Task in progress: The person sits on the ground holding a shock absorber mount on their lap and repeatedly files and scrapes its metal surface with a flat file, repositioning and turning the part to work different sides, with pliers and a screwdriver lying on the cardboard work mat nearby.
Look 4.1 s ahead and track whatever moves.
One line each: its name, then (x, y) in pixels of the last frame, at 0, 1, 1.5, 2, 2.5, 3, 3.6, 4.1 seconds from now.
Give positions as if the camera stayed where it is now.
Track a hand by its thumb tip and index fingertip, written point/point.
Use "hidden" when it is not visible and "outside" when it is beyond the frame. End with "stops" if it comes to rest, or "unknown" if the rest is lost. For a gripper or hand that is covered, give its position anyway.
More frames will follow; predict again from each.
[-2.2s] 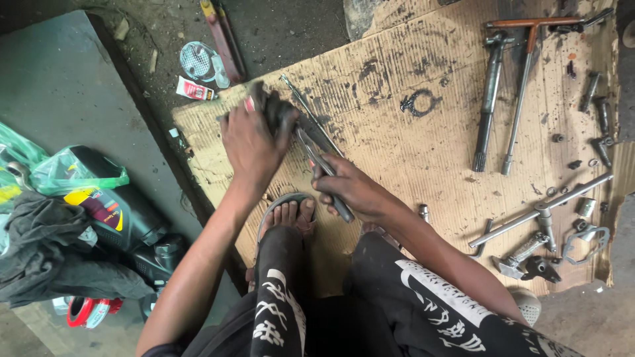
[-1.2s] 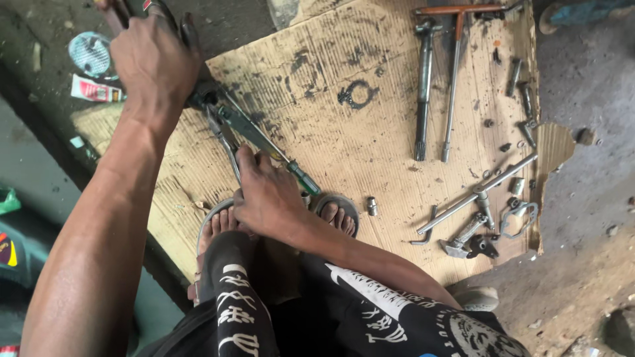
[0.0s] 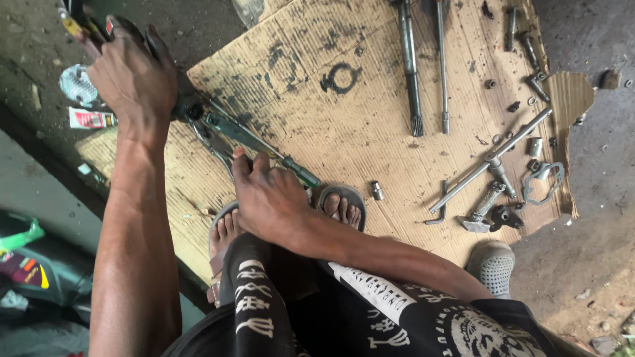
dark metal shock absorber mount: (181, 99) (197, 135) (202, 142) (209, 144) (250, 172) (241, 186) (229, 189) (235, 188)
pliers with black and red handles: (218, 149) (255, 152) (255, 158) (265, 135) (311, 93) (322, 86) stops
flat metal file: (238, 135) (238, 135) (238, 135) (238, 135) (238, 135) (238, 135) (240, 131) (265, 155)
left hand: (147, 29)/(146, 50) (185, 112)/(167, 113) (237, 159)/(184, 120) (228, 145)/(176, 107) (245, 184)/(242, 180) (244, 213)/(247, 199) (237, 194)/(229, 191) (239, 209)/(236, 196)
right hand: (249, 207)/(244, 146) (298, 183)/(276, 149) (289, 191)/(274, 155) (322, 143)/(288, 137) (352, 71)/(347, 66) (299, 160)/(290, 141) (299, 158)/(287, 140) (298, 179)/(298, 182)

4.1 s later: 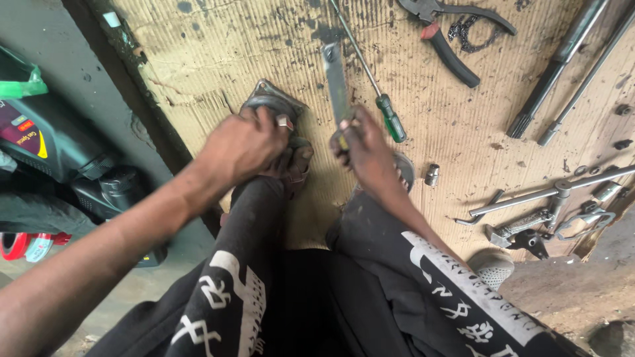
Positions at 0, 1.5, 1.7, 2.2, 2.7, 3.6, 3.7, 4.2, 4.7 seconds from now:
dark metal shock absorber mount: (274, 107) (271, 108) (273, 108) (276, 108) (280, 107) (273, 99) (273, 101) (296, 114) (299, 115)
flat metal file: (337, 89) (275, 98) (280, 113) (267, 98) (282, 114) (261, 85) (262, 84) (301, 104) (461, 85)
left hand: (271, 133)/(271, 117) (269, 107)/(266, 118) (270, 108)/(272, 108) (270, 121)/(273, 96) (274, 123)/(274, 97) (267, 101)/(273, 103) (269, 97)/(269, 105) (287, 117)/(296, 108) (293, 149)/(296, 112)
right hand: (345, 124)/(342, 127) (292, 136)/(295, 124) (293, 139)/(296, 127) (290, 129)/(298, 115) (301, 140)/(306, 122) (287, 115)/(292, 100) (288, 112)/(294, 95) (325, 122)/(320, 118) (504, 115)/(512, 123)

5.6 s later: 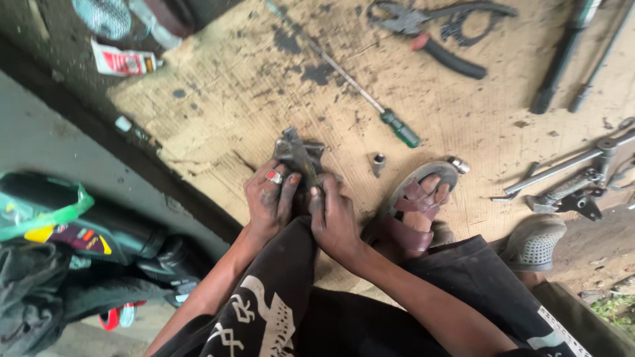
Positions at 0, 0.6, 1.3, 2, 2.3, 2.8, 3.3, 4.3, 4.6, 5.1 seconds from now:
dark metal shock absorber mount: (300, 164) (297, 156) (300, 153) (305, 152) (306, 147) (309, 152) (336, 129) (402, 185) stops
flat metal file: (303, 161) (289, 143) (294, 145) (293, 144) (293, 139) (319, 168) (326, 123) (490, 234) (442, 218) (468, 246)
left hand: (297, 173)/(288, 180) (286, 167)/(287, 176) (295, 177)/(292, 173) (310, 178)/(291, 168) (303, 182)/(282, 166) (298, 176)/(291, 167) (327, 156)/(333, 153) (405, 199)/(391, 199) (394, 208)/(384, 205) (399, 212)/(396, 202)
right hand: (317, 192)/(319, 181) (313, 188)/(317, 170) (323, 189)/(327, 170) (322, 185)/(327, 164) (320, 190)/(325, 163) (334, 196)/(336, 171) (352, 153)/(358, 142) (490, 270)/(491, 251) (448, 247)/(452, 246) (469, 281)/(469, 284)

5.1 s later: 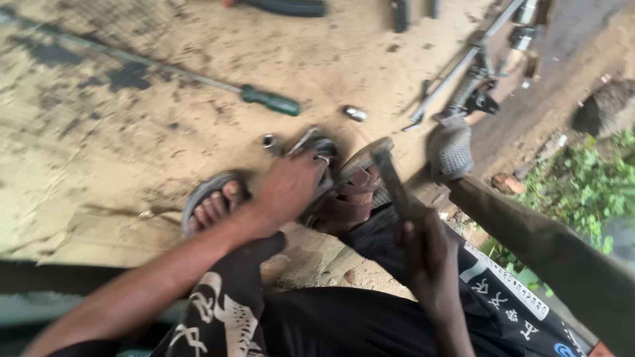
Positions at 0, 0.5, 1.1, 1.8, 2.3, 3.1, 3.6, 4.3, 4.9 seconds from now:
dark metal shock absorber mount: (317, 152) (318, 155) (285, 165) (280, 166) (286, 168) (285, 162) (283, 165) (283, 166) (288, 166)
flat metal file: (397, 188) (367, 203) (314, 184) (298, 161) (299, 183) (296, 171) (293, 169) (288, 180) (317, 171)
left hand: (328, 180)/(321, 171) (324, 186)/(319, 178) (290, 171)/(284, 163) (277, 171)/(276, 160) (272, 170)/(275, 157) (290, 169)/(276, 177) (265, 177)/(270, 167) (254, 177)/(265, 162) (282, 171)/(276, 173)
right hand: (409, 221)/(410, 224) (363, 242)/(357, 233) (314, 219)/(319, 203) (301, 186)/(296, 201) (298, 199)/(291, 211) (295, 204)/(298, 200) (294, 195)/(298, 191) (289, 213)/(295, 203) (317, 197)/(317, 184)

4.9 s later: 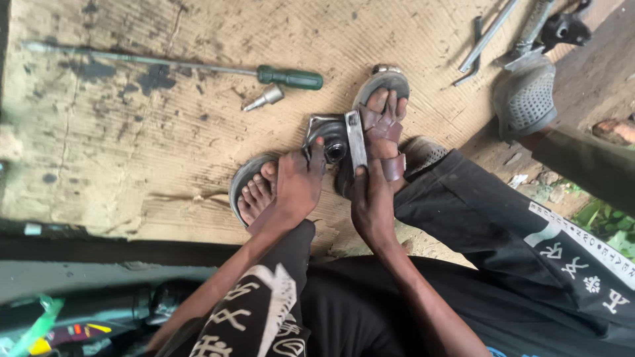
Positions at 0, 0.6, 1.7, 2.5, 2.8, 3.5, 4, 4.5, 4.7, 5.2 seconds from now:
dark metal shock absorber mount: (328, 140) (332, 137) (321, 144) (324, 152) (328, 150) (326, 150) (323, 147) (325, 135) (326, 124) (318, 125)
flat metal file: (356, 143) (324, 136) (338, 148) (328, 157) (334, 166) (335, 171) (364, 185) (380, 174) (381, 158) (318, 130)
left hand: (321, 146)/(318, 148) (318, 157)/(316, 135) (313, 152)/(307, 152) (302, 179)/(302, 156) (302, 173)/(299, 158) (303, 194)/(292, 167) (301, 184)/(284, 167) (324, 147)/(317, 147) (318, 141)/(317, 135) (298, 148)/(294, 131)
right hand: (358, 169)/(357, 157) (339, 166)/(342, 156) (346, 170)/(347, 164) (336, 181)/(339, 173) (336, 185)/(338, 178) (348, 194)/(350, 182) (392, 209)/(380, 186) (387, 207)/(395, 191) (382, 184)/(379, 175) (327, 153)/(333, 152)

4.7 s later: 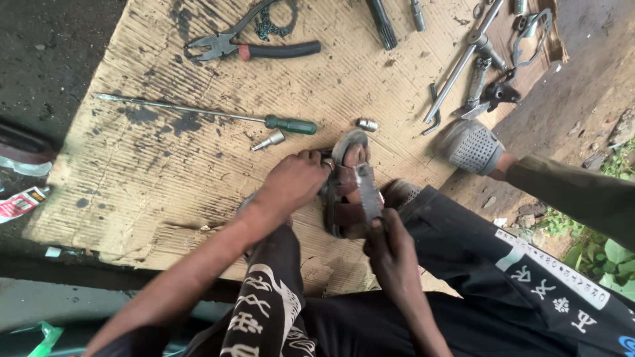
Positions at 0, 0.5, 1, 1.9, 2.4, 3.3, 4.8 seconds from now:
dark metal shock absorber mount: (319, 169) (312, 172) (311, 177) (313, 176) (318, 178) (321, 173) (300, 168)
flat metal file: (369, 195) (313, 174) (314, 184) (299, 180) (320, 196) (328, 192) (266, 197)
left hand: (313, 183)/(312, 179) (294, 192)/(291, 177) (293, 194)/(295, 171) (296, 193)/(288, 191) (299, 200)/(288, 190) (299, 200)/(293, 186) (254, 183)/(263, 182)
right hand: (371, 219)/(368, 211) (321, 194)/(326, 194) (321, 212)/(321, 202) (325, 212)/(327, 207) (334, 217)/(334, 207) (339, 211)/(335, 193) (303, 229)/(303, 230)

